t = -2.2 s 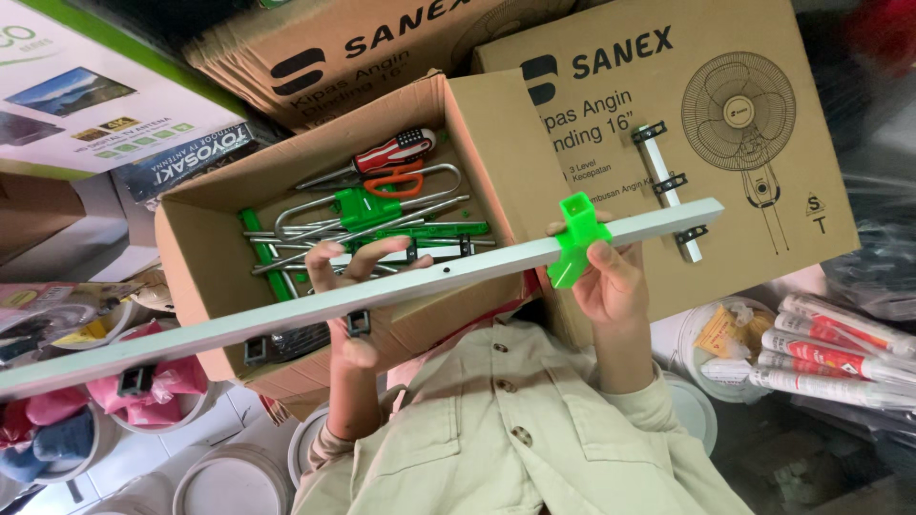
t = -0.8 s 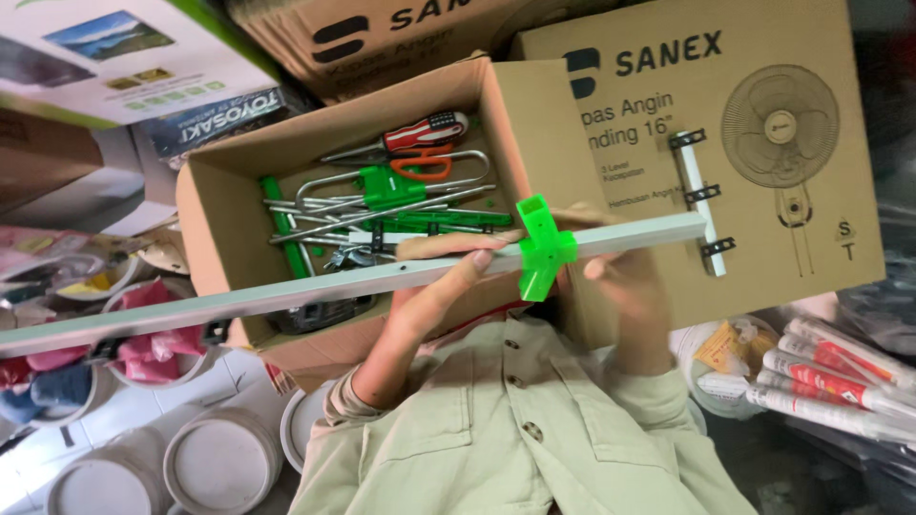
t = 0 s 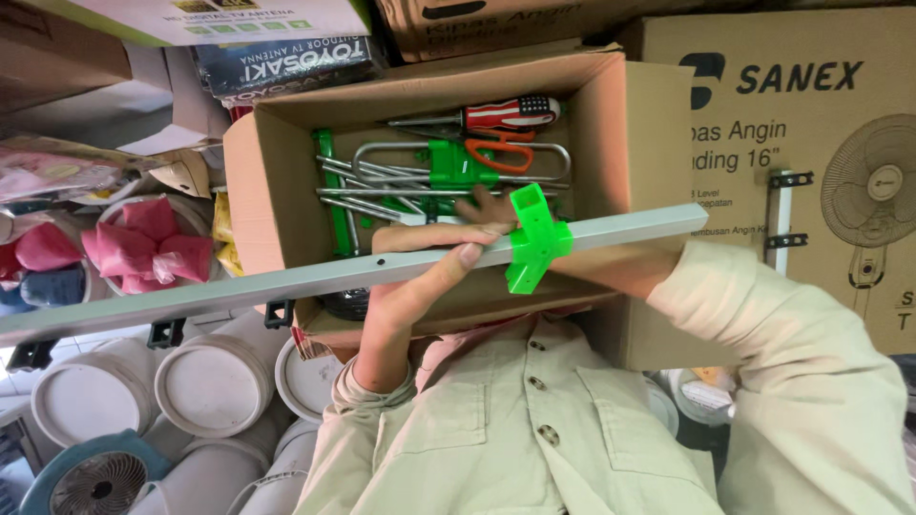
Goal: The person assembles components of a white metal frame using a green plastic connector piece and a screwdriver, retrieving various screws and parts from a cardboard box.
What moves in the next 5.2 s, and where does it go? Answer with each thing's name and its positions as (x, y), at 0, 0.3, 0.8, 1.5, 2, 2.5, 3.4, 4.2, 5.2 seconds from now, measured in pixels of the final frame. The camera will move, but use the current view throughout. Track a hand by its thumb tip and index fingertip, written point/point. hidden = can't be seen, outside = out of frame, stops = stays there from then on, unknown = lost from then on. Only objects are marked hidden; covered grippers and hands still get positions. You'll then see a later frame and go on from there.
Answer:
long white metal bar with black clips: (283, 283) (283, 279) (271, 274) (121, 315) (153, 309) (133, 318) (153, 293) (148, 306) (157, 301)
green plastic connector: (537, 240) (540, 245) (521, 228) (386, 242) (428, 267) (406, 266) (425, 255) stops
wrapped black cable coil: (348, 303) (348, 303) (348, 303) (535, 229) (514, 136) stops
left hand: (472, 250)/(490, 237) (473, 258)/(493, 241) (457, 245)/(474, 224) (328, 269)/(339, 254) (364, 288)/(381, 274) (343, 285)/(361, 276) (362, 275)/(379, 266) stops
right hand: (478, 231)/(459, 203) (496, 196)/(486, 179) (453, 268)/(445, 255) (608, 201)/(606, 193) (603, 167)/(627, 145) (584, 262)/(591, 235) (499, 262)/(502, 260) (514, 258)/(509, 247) (494, 265)/(499, 256)

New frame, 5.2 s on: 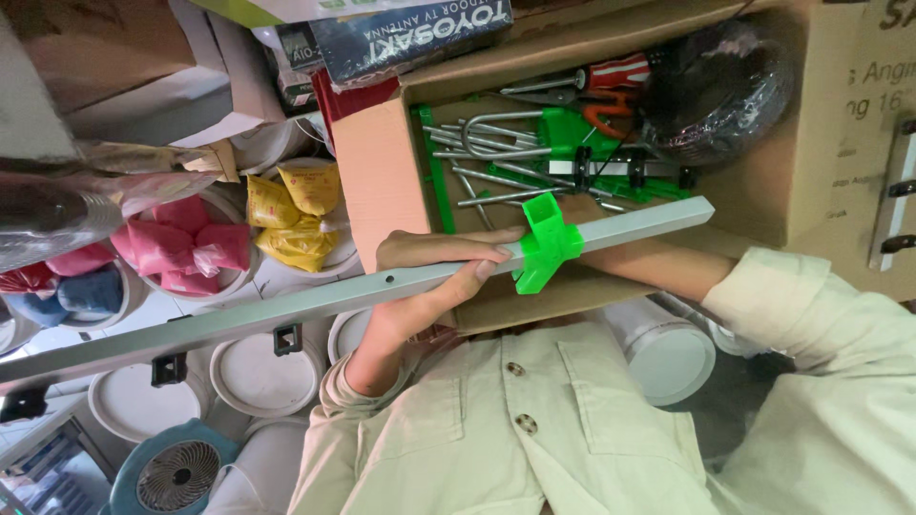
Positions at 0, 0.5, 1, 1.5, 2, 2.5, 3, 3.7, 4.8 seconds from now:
long white metal bar with black clips: (283, 309) (296, 299) (294, 309) (297, 309) (300, 309) (290, 304) (296, 313) (298, 313) (244, 312)
green plastic connector: (550, 243) (555, 246) (563, 261) (561, 256) (556, 255) (554, 272) (558, 271) (551, 265) (518, 277)
small silver screw: hidden (623, 293) (575, 284) (574, 279) (559, 279) (567, 292) (567, 295) (567, 291) (529, 303)
screwdriver with flag-pattern handle: (594, 74) (594, 74) (594, 74) (594, 74) (594, 74) (594, 74) (594, 74) (594, 74) (539, 70)
left hand: (485, 266)/(498, 256) (491, 256)/(505, 246) (499, 272)/(513, 257) (497, 268)/(512, 254) (497, 268)/(511, 253) (491, 274)/(505, 266) (495, 279)/(510, 267) (491, 277)/(506, 262) (449, 285)/(465, 276)
right hand: (558, 240)/(561, 231) (642, 294)/(642, 282) (588, 301)/(646, 298) (579, 290)/(622, 285) (559, 279)/(603, 287) (569, 308)/(578, 305) (544, 296)/(584, 300) (549, 298)/(579, 287) (564, 81)/(561, 56)

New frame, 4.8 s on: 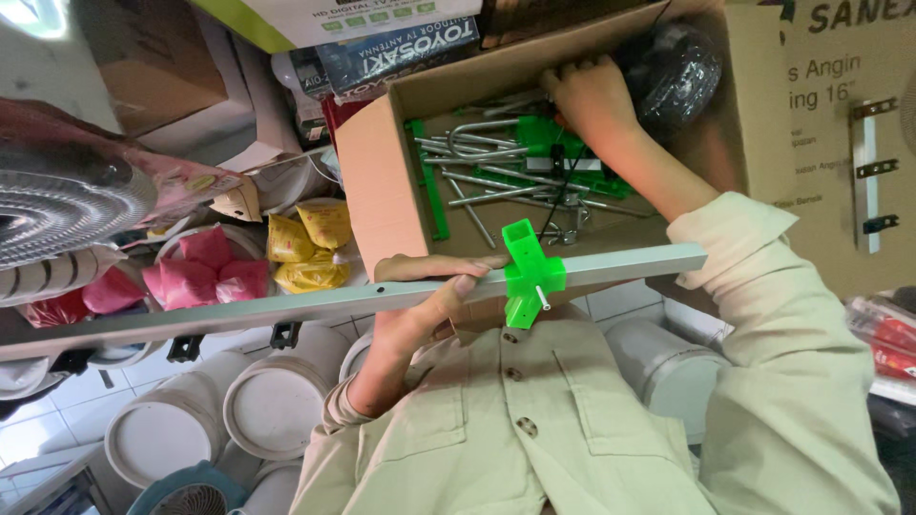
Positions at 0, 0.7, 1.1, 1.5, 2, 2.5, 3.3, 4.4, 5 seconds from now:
long white metal bar with black clips: (283, 308) (280, 308) (251, 314) (242, 337) (262, 312) (291, 303) (285, 304) (297, 350) (334, 333)
green plastic connector: (531, 273) (514, 244) (491, 246) (476, 245) (505, 251) (533, 252) (524, 251) (539, 341) (564, 315)
small silver screw: (542, 298) (528, 265) (505, 270) (493, 267) (518, 274) (546, 274) (538, 272) (545, 375) hidden
screwdriver with flag-pattern handle: (541, 97) (732, 47) (719, 255) (646, 232) (583, 213) (578, 219) (577, 201) (617, 221) (797, 249)
left hand: (468, 282)/(482, 275) (457, 256)/(468, 243) (430, 265)/(435, 255) (416, 269)/(423, 255) (445, 267)/(457, 257) (476, 260)/(486, 250) (466, 263)/(475, 256) (463, 366)/(478, 358) (470, 342)/(510, 345)
right hand: (565, 106)/(561, 84) (746, 60)/(754, 31) (697, 274)/(697, 253) (550, 240)/(537, 226) (508, 256)/(517, 241) (519, 251)/(522, 237) (520, 245)/(523, 235) (587, 245)/(589, 231) (753, 232)/(749, 233)

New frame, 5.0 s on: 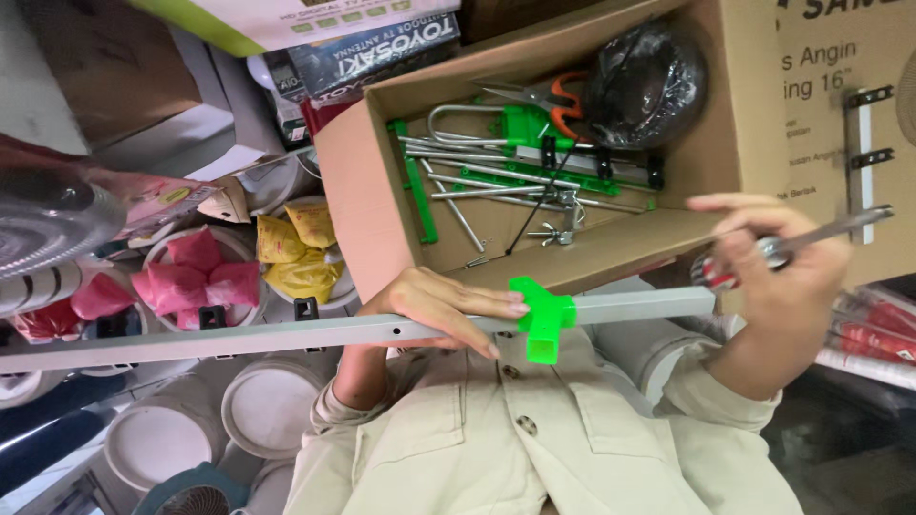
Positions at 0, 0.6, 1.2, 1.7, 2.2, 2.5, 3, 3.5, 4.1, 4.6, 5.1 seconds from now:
long white metal bar with black clips: (303, 335) (342, 329) (353, 324) (379, 288) (479, 241) (571, 211) (650, 196) (663, 186) (677, 206) (723, 234) (733, 257)
green plastic connector: (542, 316) (574, 277) (548, 196) (586, 209) (683, 193) (773, 192) (859, 195) (860, 181) (868, 195) (914, 200) outside
small silver screw: hidden hidden (570, 218) (603, 233) (694, 216) (782, 215) (869, 221) (868, 202) (876, 217) outside (909, 210)
screwdriver with flag-pattern handle: (773, 252) (763, 254) (777, 232) (792, 147) (736, 165) (765, 174) (800, 167) (804, 213) (797, 223) outside outside
left hand: (446, 344)/(487, 347) (499, 323)/(511, 327) (498, 242)/(503, 243) (532, 238)/(533, 236) (631, 205)/(625, 208) (718, 204)/(714, 203) (797, 203)/(797, 206) (806, 187)/(805, 188) (809, 204)/(812, 205) (853, 219)/(857, 218) (869, 218)/(881, 209)
right hand: (734, 232)/(731, 233) (728, 232)/(723, 240) (805, 177)/(791, 186) (772, 120)/(776, 118) (710, 184)/(719, 172) (748, 191)/(741, 185) (779, 199)/(812, 158) (774, 265)/(833, 237) (792, 264)/(817, 251) outside (914, 219)/outside

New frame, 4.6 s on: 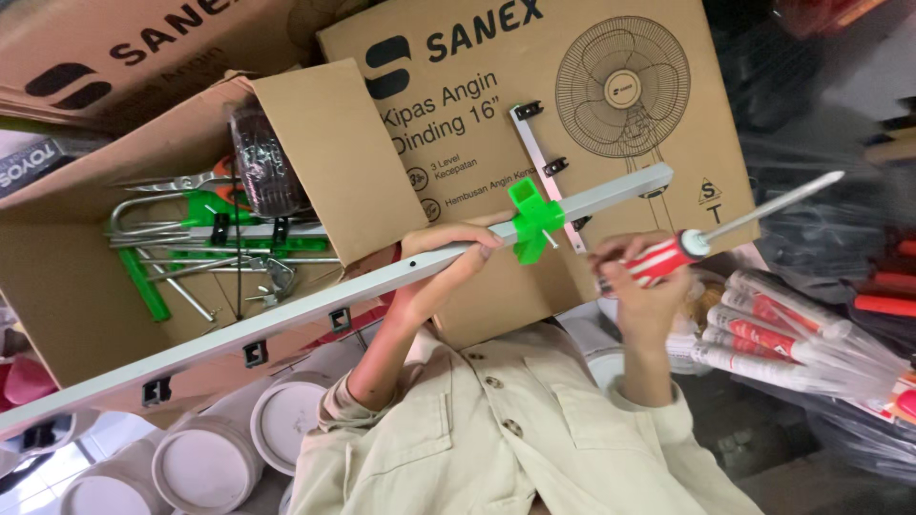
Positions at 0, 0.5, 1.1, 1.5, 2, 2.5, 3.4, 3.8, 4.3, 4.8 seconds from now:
long white metal bar with black clips: (332, 298) (360, 314) (357, 299) (348, 295) (351, 298) (345, 310) (343, 345) (348, 338) (328, 328) (316, 329)
green plastic connector: (534, 219) (542, 208) (541, 210) (535, 214) (533, 216) (536, 218) (547, 236) (540, 229) (536, 225) (507, 202)
small silver screw: (550, 240) (555, 224) (559, 217) (553, 221) (550, 222) (555, 229) (562, 253) (557, 240) (550, 243) (518, 220)
screwdriver with flag-pattern handle: (687, 248) (637, 224) (628, 225) (633, 234) (613, 238) (652, 233) (660, 293) (654, 227) (687, 246) (627, 290)
left hand: (482, 249)/(491, 246) (502, 243)/(513, 232) (500, 237)/(514, 224) (496, 237)/(508, 228) (497, 241)/(507, 232) (493, 246)/(504, 238) (496, 274)/(508, 269) (495, 267)/(507, 258) (482, 266)/(495, 259) (460, 252)/(472, 248)
right hand: (608, 262)/(632, 254) (562, 231)/(591, 233) (558, 223)/(588, 222) (561, 227)/(590, 227) (551, 230)/(580, 227) (560, 240)/(596, 230) (567, 263)/(601, 262) (559, 248)/(596, 239) (600, 275)/(639, 245) (639, 325)/(653, 281)

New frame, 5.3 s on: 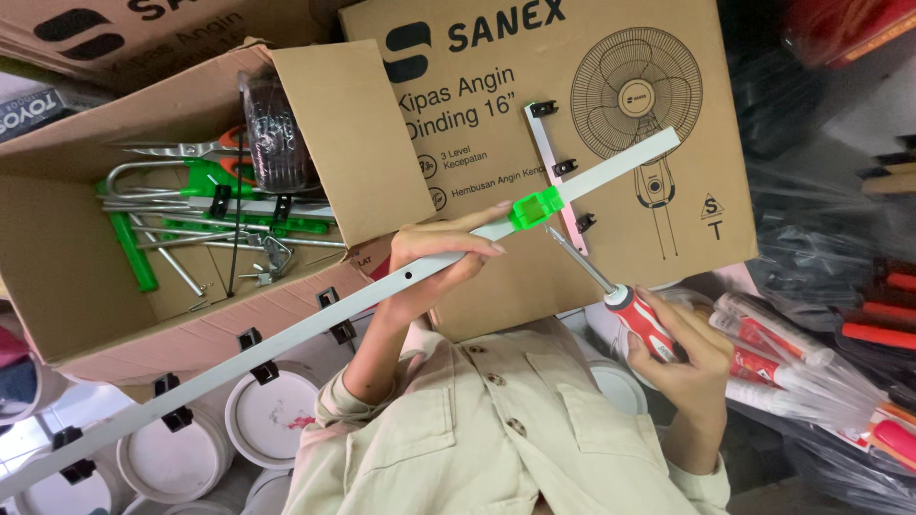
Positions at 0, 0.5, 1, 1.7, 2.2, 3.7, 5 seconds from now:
long white metal bar with black clips: (332, 316) (333, 318) (339, 316) (338, 337) (342, 363) (358, 348) (343, 368)
green plastic connector: (535, 207) (539, 207) (539, 202) (533, 240) (548, 275) (559, 263) (517, 271)
small silver screw: (548, 226) (549, 227) (550, 222) hidden hidden hidden (548, 282)
screwdriver with flag-pattern handle: (620, 298) (624, 303) (621, 300) (597, 311) (597, 327) (616, 328) (631, 280)
left hand: (481, 254)/(493, 252) (483, 255)/(493, 254) (486, 252)/(496, 248) (477, 296)/(488, 289) (487, 333)/(501, 322) (488, 320)/(513, 308) (471, 328)/(476, 320)
right hand: (634, 333)/(647, 290) (641, 337)/(655, 296) (633, 339)/(650, 297) (592, 347)/(614, 313) (600, 356)/(605, 322) (610, 350)/(623, 316) (621, 310)/(636, 288)

